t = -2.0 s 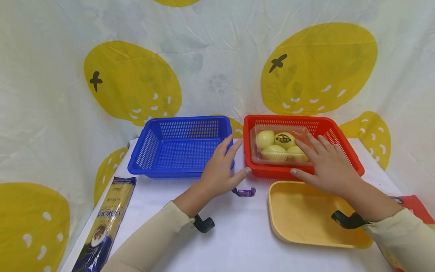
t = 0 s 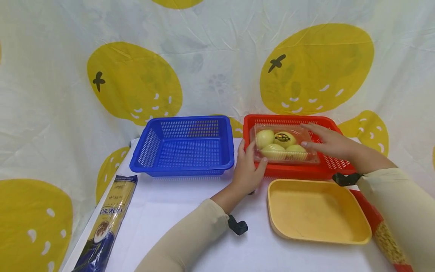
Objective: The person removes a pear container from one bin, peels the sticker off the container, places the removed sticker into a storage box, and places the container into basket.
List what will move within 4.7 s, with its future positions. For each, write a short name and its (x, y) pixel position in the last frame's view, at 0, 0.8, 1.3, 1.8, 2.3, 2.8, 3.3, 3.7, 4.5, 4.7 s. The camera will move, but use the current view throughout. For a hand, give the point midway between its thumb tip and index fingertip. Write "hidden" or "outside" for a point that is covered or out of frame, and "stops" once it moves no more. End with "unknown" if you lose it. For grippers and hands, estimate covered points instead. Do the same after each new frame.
clear plastic pear container: (283, 144) (283, 144) (283, 144) (282, 143) (282, 144) (284, 142) (285, 140) (286, 139) (296, 131) (301, 129)
black and gold sticker: (282, 138) (282, 138) (282, 138) (282, 137) (282, 138) (282, 135) (281, 133) (282, 132) (293, 122) (300, 119)
right hand: (306, 136) (313, 129) (312, 128) (308, 131) (306, 131) (309, 129) (309, 127) (311, 125) (325, 119) (332, 118)

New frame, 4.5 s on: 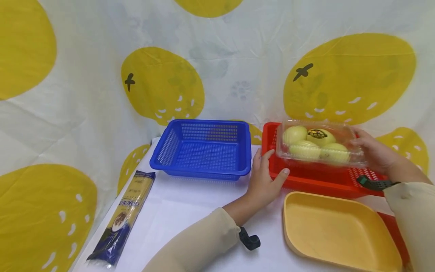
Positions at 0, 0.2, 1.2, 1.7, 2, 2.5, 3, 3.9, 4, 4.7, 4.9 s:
clear plastic pear container: (319, 144) (326, 142) (314, 158) (289, 177) (266, 189) (237, 206) (211, 215) (193, 221) stops
black and gold sticker: (317, 134) (326, 131) (315, 144) (291, 162) (270, 175) (238, 193) (213, 203) (193, 212) stops
left hand: (286, 160) (285, 159) (264, 165) (239, 175) (219, 187) (188, 203) (170, 212) (165, 220) stops
right hand: (353, 133) (361, 133) (357, 150) (337, 172) (315, 183) (281, 196) (252, 205) (229, 210) (229, 210) (226, 197) (222, 200)

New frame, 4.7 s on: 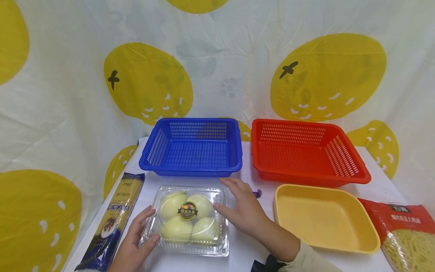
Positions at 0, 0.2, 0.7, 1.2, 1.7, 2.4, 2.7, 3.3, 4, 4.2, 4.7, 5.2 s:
black and gold sticker: (188, 211) (188, 211) (188, 211) (186, 211) (184, 212) (183, 211) (183, 212) (184, 210) (211, 210) (214, 211) (231, 217) (249, 211)
right hand: (221, 193) (216, 196) (201, 204) (196, 213) (193, 208) (192, 208) (192, 210) (193, 204) (219, 203) (223, 205) (243, 211) (260, 208)

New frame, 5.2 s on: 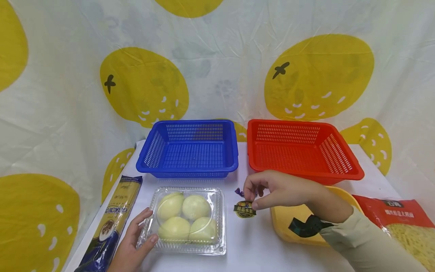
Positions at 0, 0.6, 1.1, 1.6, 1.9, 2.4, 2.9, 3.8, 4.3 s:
black and gold sticker: (245, 209) (274, 204) (293, 203) (304, 207) (302, 213) (303, 221) stops
left hand: (159, 222) (158, 221) (158, 222) (159, 221) (159, 221) (159, 221) (159, 221) (158, 221) (149, 207)
right hand: (255, 205) (284, 202) (305, 201) (315, 205) (313, 210) (311, 218) (308, 218) (304, 215) (297, 211)

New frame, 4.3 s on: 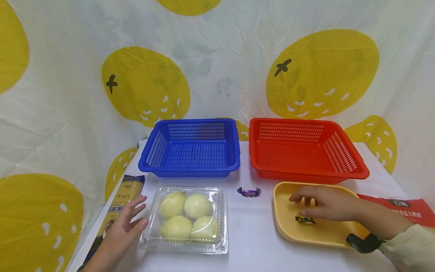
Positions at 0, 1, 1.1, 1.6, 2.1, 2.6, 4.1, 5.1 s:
clear plastic pear container: (188, 219) (188, 219) (188, 219) (188, 219) (188, 219) (188, 219) (187, 222) (190, 202)
left hand: (151, 206) (140, 169) (140, 167) (145, 160) (152, 158) stops
right hand: (300, 210) (273, 199) (268, 198) (244, 201) (231, 199) (222, 201) (218, 202) (223, 183)

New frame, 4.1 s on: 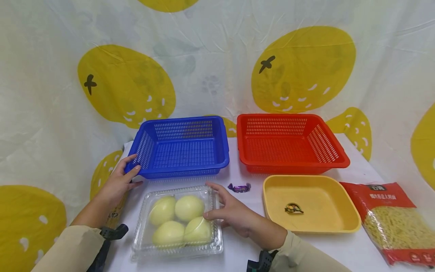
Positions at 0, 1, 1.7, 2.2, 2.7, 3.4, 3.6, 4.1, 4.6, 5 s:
clear plastic pear container: (179, 222) (181, 202) (179, 166) (179, 143) (178, 140) (178, 145) (178, 145) (174, 145) (172, 143) (171, 146)
right hand: (209, 200) (214, 181) (214, 145) (211, 126) (208, 125) (205, 131) (204, 131) (201, 131) (200, 132) (198, 135)

